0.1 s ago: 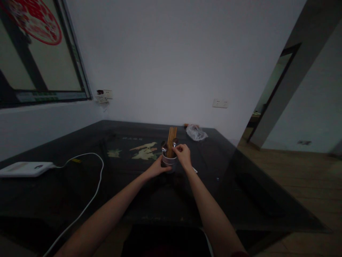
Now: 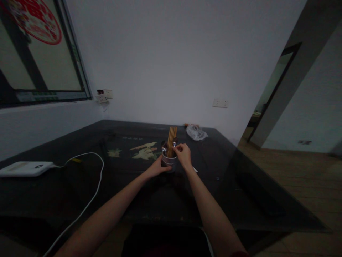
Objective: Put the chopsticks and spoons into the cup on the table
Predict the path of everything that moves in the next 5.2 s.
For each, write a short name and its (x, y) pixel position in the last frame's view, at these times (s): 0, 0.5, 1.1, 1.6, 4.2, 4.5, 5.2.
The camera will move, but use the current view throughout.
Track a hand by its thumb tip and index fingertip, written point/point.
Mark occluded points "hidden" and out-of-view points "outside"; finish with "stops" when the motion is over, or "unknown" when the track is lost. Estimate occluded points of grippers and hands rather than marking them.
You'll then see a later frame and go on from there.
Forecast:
white soup spoon: (194, 170) (194, 170) (194, 170) (194, 170) hidden (200, 165) (170, 142)
right hand: (174, 147)/(175, 150) (177, 145)/(176, 149) (181, 143)/(180, 149) (189, 143)/(188, 151) (197, 162)/(196, 164) (205, 154)/(203, 157) (184, 153)/(184, 157)

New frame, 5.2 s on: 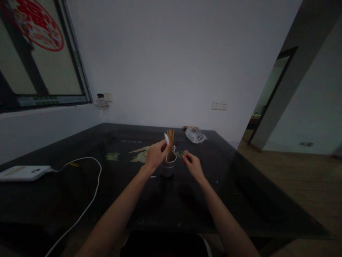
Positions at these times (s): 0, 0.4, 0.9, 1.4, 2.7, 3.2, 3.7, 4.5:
long metal spoon: (174, 149) (174, 149) (174, 149) (174, 149) (174, 149) (175, 149) (180, 149) (209, 150)
white soup spoon: (167, 145) (169, 148) (169, 152) (168, 154) (167, 155) (168, 155) (174, 155) (202, 156)
metal utensil cup: (168, 166) (169, 164) (169, 165) (169, 165) (167, 165) (168, 164) (173, 165) (202, 166)
left hand: (169, 145)/(167, 149) (170, 150)/(168, 153) (169, 156)/(168, 157) (168, 156)/(166, 158) (161, 160)/(163, 157) (164, 167)/(165, 157) (170, 170)/(169, 158) (195, 170)/(195, 162)
right hand: (182, 156)/(182, 160) (169, 166)/(172, 154) (165, 167)/(170, 153) (165, 167)/(169, 153) (165, 170)/(169, 153) (165, 173)/(170, 156) (172, 173)/(176, 158) (200, 172)/(202, 160)

